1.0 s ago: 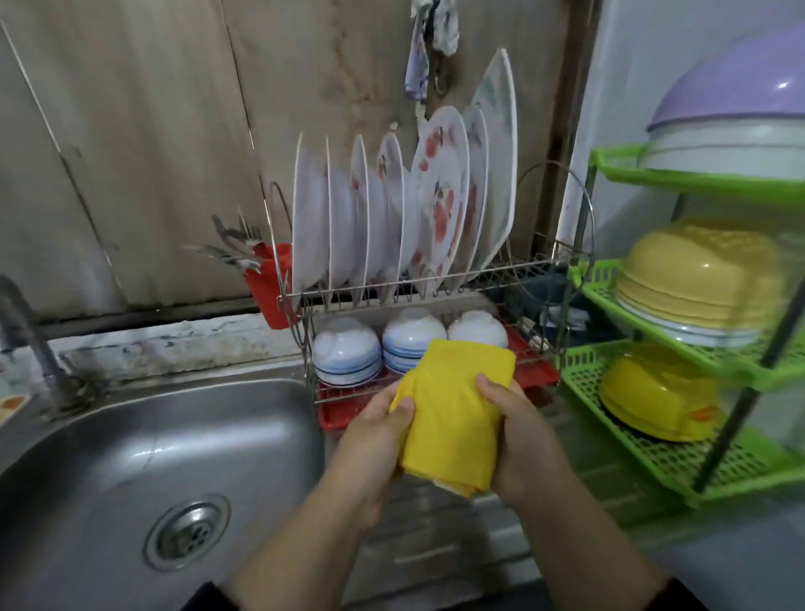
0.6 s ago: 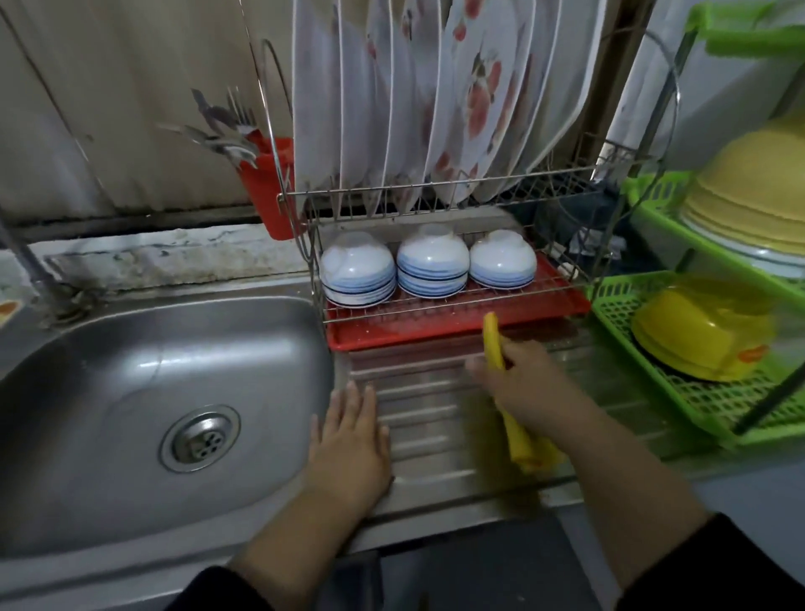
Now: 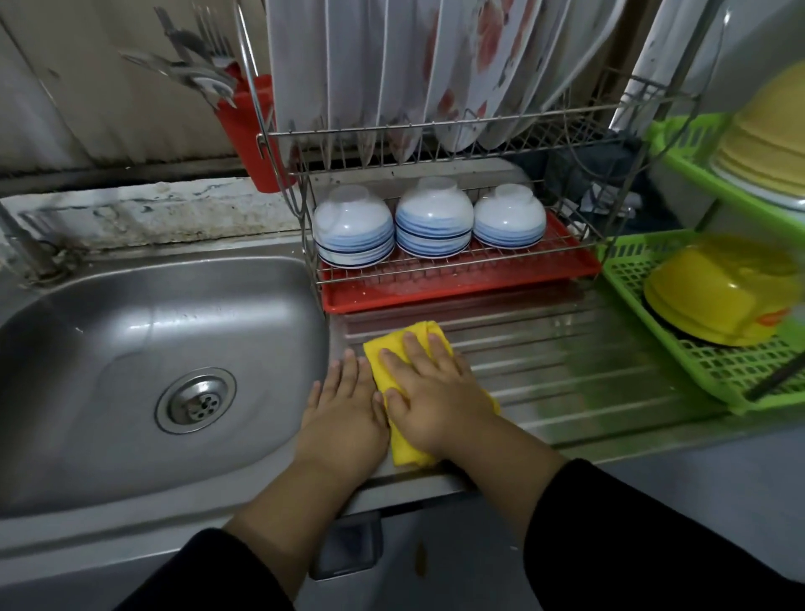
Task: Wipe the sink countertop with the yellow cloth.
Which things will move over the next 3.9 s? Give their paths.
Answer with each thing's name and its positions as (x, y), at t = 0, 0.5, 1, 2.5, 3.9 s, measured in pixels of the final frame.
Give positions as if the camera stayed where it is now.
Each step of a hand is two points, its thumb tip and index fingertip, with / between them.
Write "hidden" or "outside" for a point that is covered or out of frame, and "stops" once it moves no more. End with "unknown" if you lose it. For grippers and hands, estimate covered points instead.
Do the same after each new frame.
yellow cloth: (421, 391) (480, 372) (544, 357) (478, 339) (449, 310)
left hand: (374, 383)/(357, 344) (375, 384)/(362, 347) (375, 384)/(362, 345) (411, 296)/(417, 299) (440, 237)/(449, 230)
right hand: (383, 386)/(382, 343) (450, 363)/(451, 321) (509, 349)/(503, 313) (491, 302)/(453, 271) (451, 272)/(456, 248)

